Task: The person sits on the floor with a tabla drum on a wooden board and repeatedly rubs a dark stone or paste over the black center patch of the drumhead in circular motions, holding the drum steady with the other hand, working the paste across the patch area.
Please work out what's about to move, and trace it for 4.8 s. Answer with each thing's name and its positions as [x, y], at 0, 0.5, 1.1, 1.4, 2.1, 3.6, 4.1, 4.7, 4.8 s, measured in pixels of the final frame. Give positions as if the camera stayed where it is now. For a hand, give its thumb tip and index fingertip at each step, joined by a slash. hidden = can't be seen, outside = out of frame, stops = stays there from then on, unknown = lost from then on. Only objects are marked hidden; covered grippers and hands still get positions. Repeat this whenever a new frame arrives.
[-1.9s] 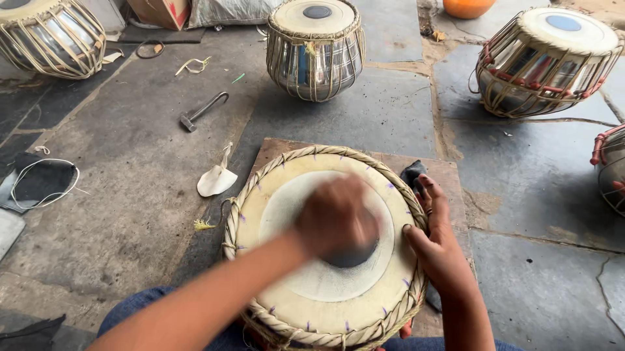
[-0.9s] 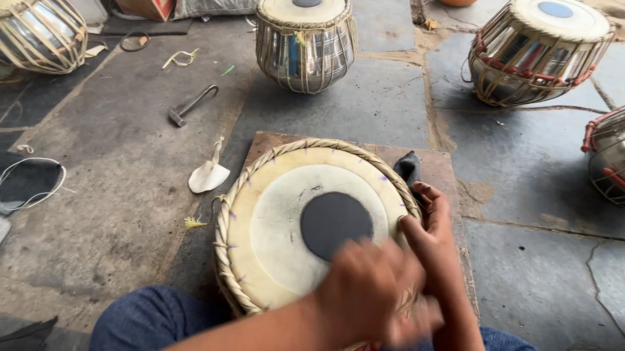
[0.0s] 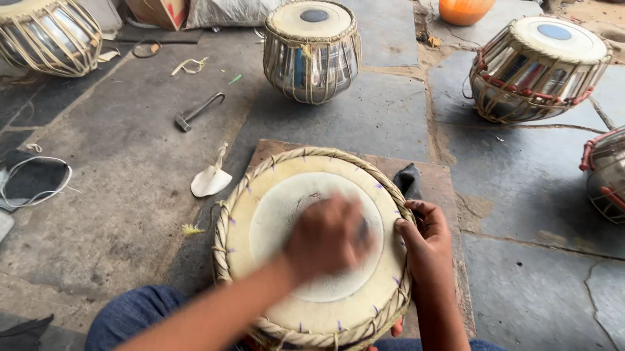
tabla drum with braided rim and black patch: [314, 248] [320, 249] [318, 245] [320, 244] [319, 243] [318, 248] [324, 255] [331, 260] [330, 260]
left hand: [366, 231]/[351, 204] [338, 183]/[331, 187] [381, 219]/[372, 186] [390, 232]/[393, 199] [368, 252]/[372, 231] [402, 317]/[377, 296] [272, 201]/[259, 170] [261, 203]/[261, 191] [260, 203]/[261, 187]
right hand: [402, 223]/[409, 206] [408, 219]/[413, 208] [412, 218]/[419, 211] [412, 221]/[419, 214] [405, 226]/[426, 211] [414, 230]/[422, 222] [322, 299]/[342, 280] [298, 207]/[330, 191] [297, 212]/[335, 196]

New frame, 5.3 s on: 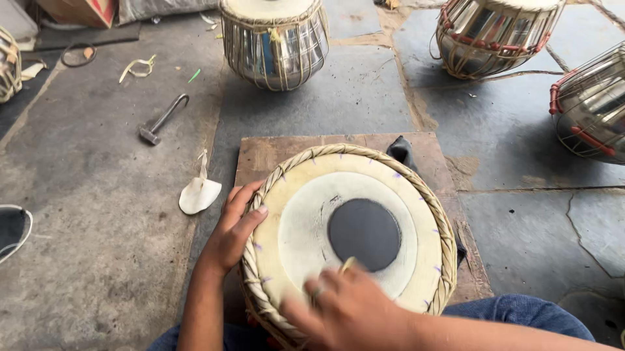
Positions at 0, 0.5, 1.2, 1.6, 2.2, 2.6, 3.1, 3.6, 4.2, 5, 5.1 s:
smooth dark polishing stone: hidden [340, 217] [339, 285] [336, 267] [333, 268] [331, 268] [328, 269] [375, 143] [337, 321] [348, 220] [386, 156]
left hand: [263, 210]/[264, 184] [266, 207]/[264, 186] [266, 209]/[260, 194] [266, 209]/[259, 194] [262, 207]/[260, 191] [265, 209]/[263, 195] [266, 216]/[259, 198] [263, 213]/[259, 199] [269, 218]/[254, 201] [289, 223]/[254, 201] [290, 222]/[254, 199]
right hand: [310, 292]/[315, 240] [322, 224]/[339, 194] [322, 252]/[335, 215] [318, 243]/[334, 211] [348, 209]/[367, 202] [347, 205]/[369, 182] [305, 281]/[316, 207] [327, 185]/[366, 129] [331, 247]/[344, 186] [332, 226]/[346, 191] [341, 193]/[368, 155]

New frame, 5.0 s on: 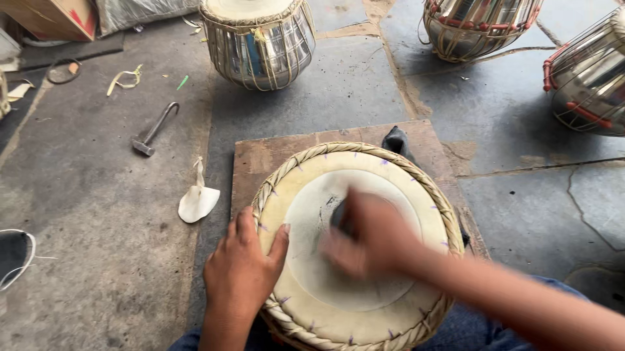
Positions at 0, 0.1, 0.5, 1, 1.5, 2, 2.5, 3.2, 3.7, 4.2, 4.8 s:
tabla drum with braided rim and black patch: [356, 248] [356, 248] [356, 247] [355, 245] [359, 241] [356, 247] [358, 246] [349, 240] [348, 240] [336, 242] [337, 239]
smooth dark polishing stone: [345, 219] [378, 151] [374, 147] [367, 160] [359, 173] [351, 188] [392, 148] [382, 154] [371, 263] hidden hidden
left hand: [286, 227]/[249, 207] [287, 225]/[249, 205] [289, 220]/[252, 212] [287, 224]/[248, 214] [288, 222]/[250, 213] [287, 221]/[251, 209] [287, 221]/[249, 206] [277, 210]/[241, 202] [369, 264]/[354, 246] [346, 201]/[339, 197] [337, 189]/[329, 187]
right hand: [329, 227]/[341, 190] [335, 192]/[361, 152] [339, 178]/[353, 145] [302, 282]/[295, 235] [303, 288]/[302, 241] [335, 199]/[344, 167] [352, 180]/[369, 156] [337, 180]/[357, 153] [439, 188]/[429, 174] [406, 181]/[403, 163] [406, 184]/[407, 156]

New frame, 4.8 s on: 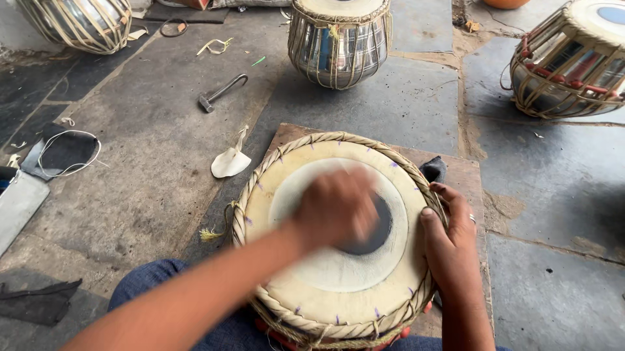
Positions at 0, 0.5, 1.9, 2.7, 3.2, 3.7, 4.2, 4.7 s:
left hand: [356, 191]/[349, 186] [356, 146]/[347, 133] [382, 170]/[367, 156] [375, 255]/[364, 255] [385, 219]/[383, 208] [372, 178]/[362, 158] [402, 273]/[377, 245] [381, 196]/[356, 163]
right hand: [428, 212]/[440, 185] [426, 209]/[431, 185] [434, 208]/[434, 188] [435, 214]/[435, 192] [434, 219]/[435, 199] stops

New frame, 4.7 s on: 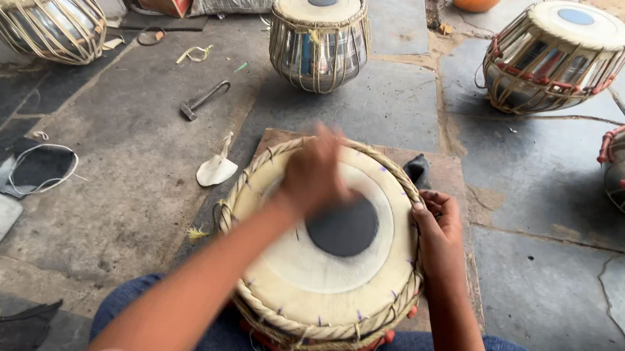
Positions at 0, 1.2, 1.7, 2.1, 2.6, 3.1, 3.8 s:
tabla drum with braided rim and black patch: [322, 242] [322, 236] [318, 231] [323, 247] [330, 241] [330, 245] [336, 248]
smooth dark polishing stone: hidden [367, 272] [292, 210] [347, 280] [321, 280] [332, 228] hidden
left hand: [369, 195]/[343, 164] [395, 284]/[366, 255] [328, 240]/[306, 203] [366, 338]/[364, 240] [278, 197]/[260, 157] [264, 191]/[257, 161] [270, 211]/[246, 184]
right hand: [421, 207]/[423, 197] [416, 198]/[420, 191] [400, 255]/[425, 259] [358, 266]/[357, 242] [343, 263]/[327, 252] [333, 239]/[356, 236] [323, 256]/[330, 245]

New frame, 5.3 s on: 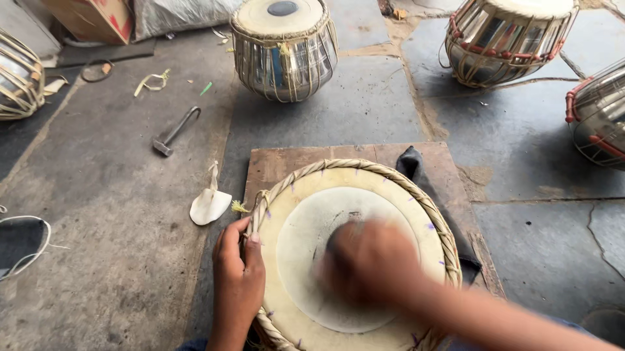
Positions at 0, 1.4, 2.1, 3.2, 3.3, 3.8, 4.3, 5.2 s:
tabla drum with braided rim and black patch: [353, 261] [354, 262] [358, 260] [342, 259] [339, 259] [339, 253] [335, 253] [340, 255]
smooth dark polishing stone: [337, 261] [378, 181] [335, 327] hidden hidden hidden hidden hidden
left hand: [254, 237]/[249, 220] [253, 243]/[246, 225] [297, 255]/[291, 223] [355, 176]/[345, 174] [364, 185]/[352, 181] [423, 242]/[405, 223] [377, 171]/[347, 155] [386, 215]/[343, 185]
right hand: [335, 266]/[350, 253] [340, 244]/[365, 207] outside/[335, 285] [427, 214]/[415, 191] [428, 215]/[416, 193] [429, 217]/[422, 203] [429, 214]/[427, 203] [433, 221]/[434, 210]

